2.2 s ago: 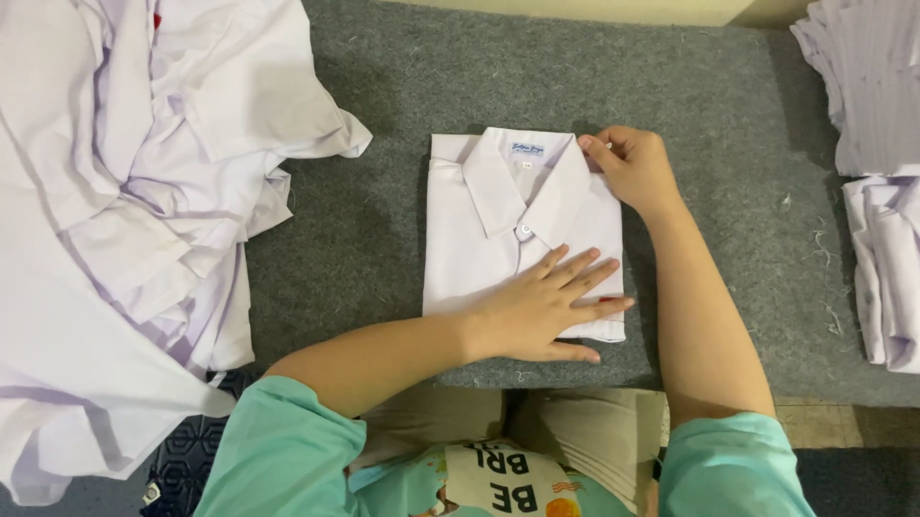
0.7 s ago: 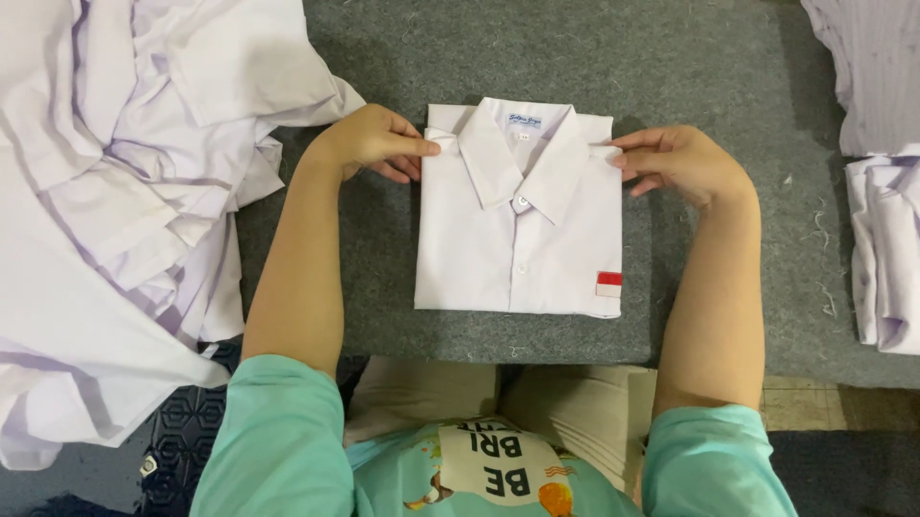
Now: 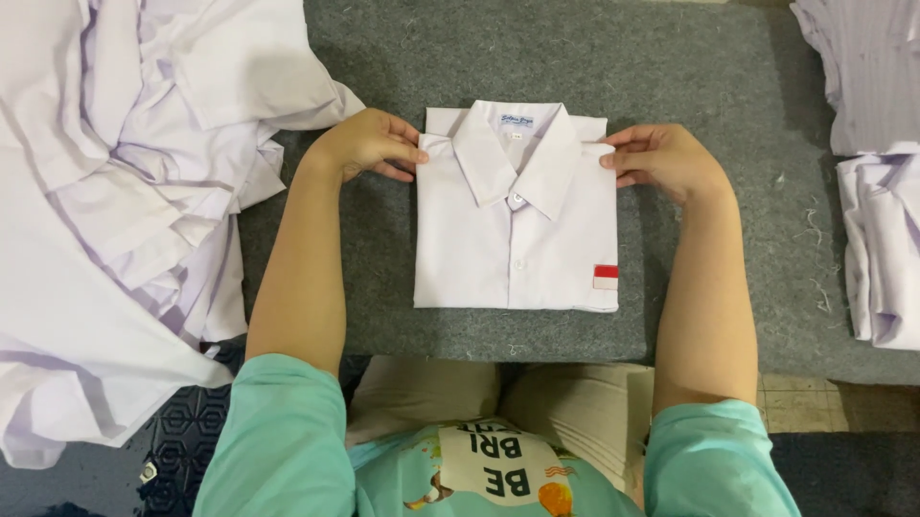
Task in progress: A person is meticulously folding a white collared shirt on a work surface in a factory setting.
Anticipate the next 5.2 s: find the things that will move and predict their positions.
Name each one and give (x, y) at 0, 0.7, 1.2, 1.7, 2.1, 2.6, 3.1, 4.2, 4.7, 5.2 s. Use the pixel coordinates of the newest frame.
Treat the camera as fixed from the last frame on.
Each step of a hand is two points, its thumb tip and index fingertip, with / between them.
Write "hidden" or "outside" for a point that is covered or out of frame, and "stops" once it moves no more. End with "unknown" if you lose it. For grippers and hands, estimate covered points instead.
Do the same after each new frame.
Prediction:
left hand: (428, 161)/(427, 148) (480, 131)/(473, 109) (558, 245)/(561, 198) (514, 175)/(489, 123) (514, 175)/(490, 126) (477, 130)/(460, 107) (474, 134)/(458, 97) (439, 250)/(439, 236) (454, 285)/(425, 230) (486, 314)/(482, 256)
right hand: (600, 167)/(602, 147) (610, 118)/(611, 111) (557, 164)/(554, 137) (529, 164)/(556, 131) (524, 166)/(556, 131) (487, 248)/(523, 188) (482, 349)/(476, 307) (572, 287)/(594, 248) stops

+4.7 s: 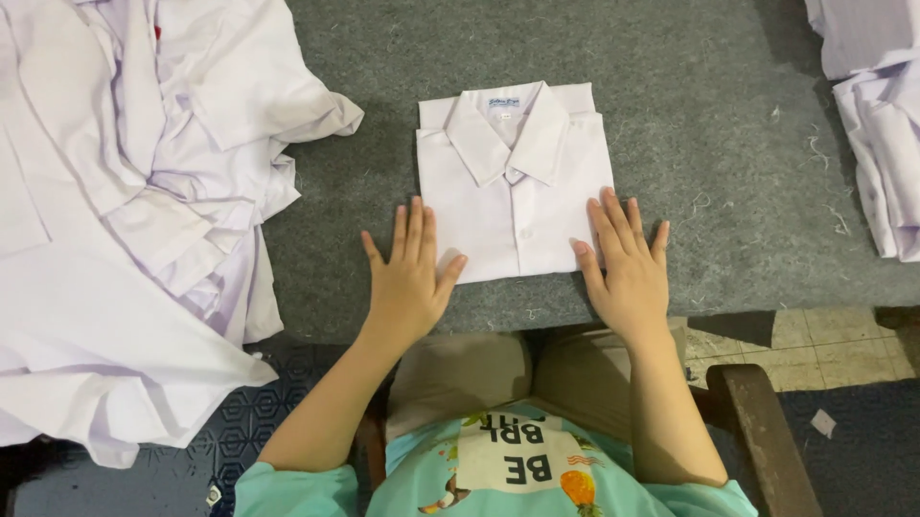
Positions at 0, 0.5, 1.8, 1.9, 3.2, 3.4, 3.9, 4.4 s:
left hand: (462, 260)/(427, 212) (496, 282)/(484, 227) (442, 226)/(438, 232) (425, 217)/(422, 223) (446, 282)/(430, 275) (433, 283)/(426, 282) (428, 283)/(429, 276) (428, 293)/(430, 291)
right hand: (576, 245)/(591, 205) (577, 246)/(591, 205) (576, 245)/(592, 206) (577, 245)/(593, 205) (612, 261)/(626, 258) (617, 259)/(625, 262) (624, 272)/(611, 259) (622, 275)/(616, 280)

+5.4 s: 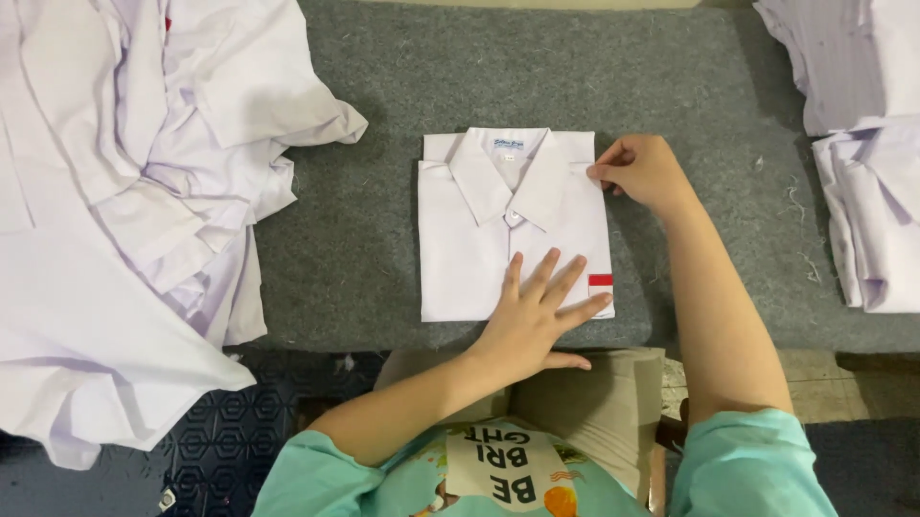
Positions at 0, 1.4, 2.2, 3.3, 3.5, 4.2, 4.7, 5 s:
left hand: (591, 370)/(612, 294) (447, 174)/(443, 164) (447, 161)/(450, 138) (433, 154)/(436, 140) (429, 163)/(431, 142) (439, 193)/(417, 221) (481, 231)/(460, 188) (478, 242)/(436, 200)
right hand: (596, 174)/(599, 167) (583, 161)/(590, 161) (579, 168)/(575, 149) (591, 161)/(587, 148) (590, 163)/(586, 147) (586, 196)/(600, 208) (544, 245)/(569, 200) (555, 240)/(591, 207)

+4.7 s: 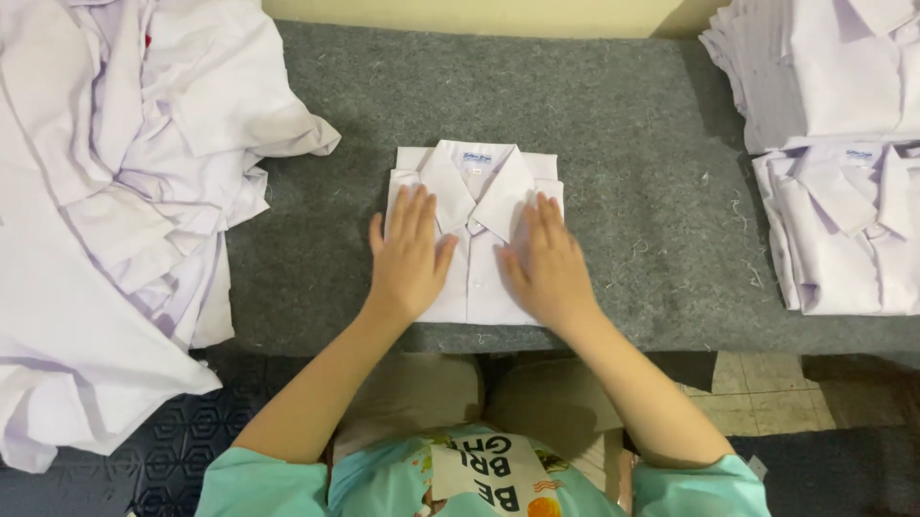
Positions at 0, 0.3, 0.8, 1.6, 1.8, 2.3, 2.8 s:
left hand: (448, 239)/(428, 198) (446, 249)/(406, 209) (537, 319)/(518, 262) (490, 246)/(487, 203) (466, 241)/(462, 195) (471, 306)/(464, 255) (393, 240)/(374, 215)
right hand: (506, 251)/(531, 210) (517, 247)/(553, 217) (481, 197)/(499, 158) (496, 215)/(524, 178) (486, 251)/(501, 208) (476, 297)/(505, 246) (569, 229)/(585, 209)

